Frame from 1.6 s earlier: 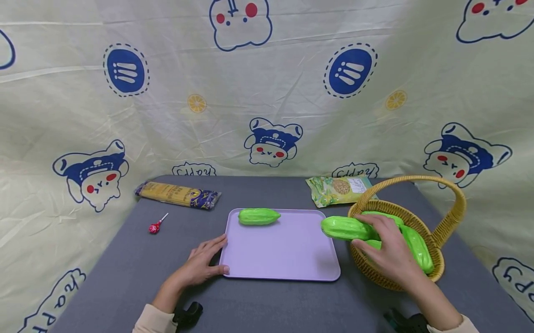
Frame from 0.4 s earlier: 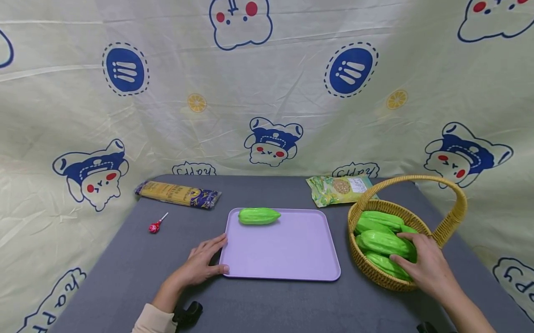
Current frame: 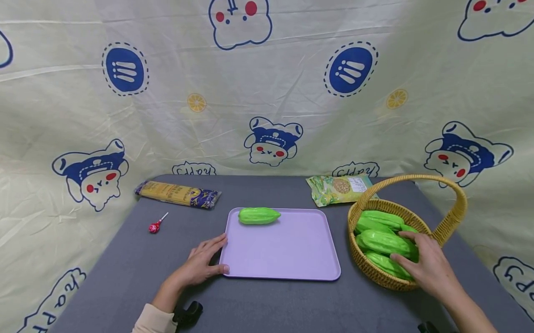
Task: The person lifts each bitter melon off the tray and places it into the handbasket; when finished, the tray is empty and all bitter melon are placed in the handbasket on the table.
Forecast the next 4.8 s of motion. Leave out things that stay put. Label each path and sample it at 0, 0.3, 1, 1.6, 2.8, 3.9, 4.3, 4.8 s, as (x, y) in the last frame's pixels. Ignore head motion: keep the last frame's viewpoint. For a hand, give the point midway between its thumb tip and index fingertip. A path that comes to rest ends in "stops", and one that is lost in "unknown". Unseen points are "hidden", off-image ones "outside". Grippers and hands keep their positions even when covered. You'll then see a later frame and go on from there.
green bitter melon: (387, 243) (387, 243) (386, 241) (387, 224) (385, 213) stops
right hand: (400, 242) (400, 240) (399, 239) (399, 223) (393, 209) (394, 207) (392, 207) (374, 222)

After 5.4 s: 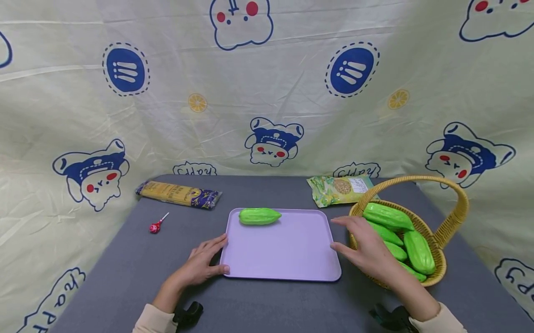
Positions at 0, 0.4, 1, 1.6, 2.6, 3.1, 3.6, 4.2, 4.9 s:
green bitter melon: (259, 216) (259, 216) (259, 216) (259, 216) (260, 216) (259, 216) (260, 217) (262, 212) (282, 215)
right hand: (340, 232) (315, 226) (292, 222) (282, 216) (273, 211) (273, 212) (274, 213) (276, 209) (298, 213)

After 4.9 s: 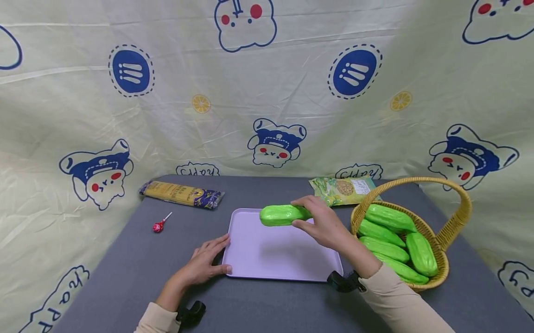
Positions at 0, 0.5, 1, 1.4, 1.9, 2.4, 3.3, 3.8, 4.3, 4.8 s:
green bitter melon: (285, 216) (321, 219) (355, 230) (377, 231) (388, 229) (391, 232) stops
right hand: (301, 213) (337, 218) (369, 228) (390, 230) (404, 229) stops

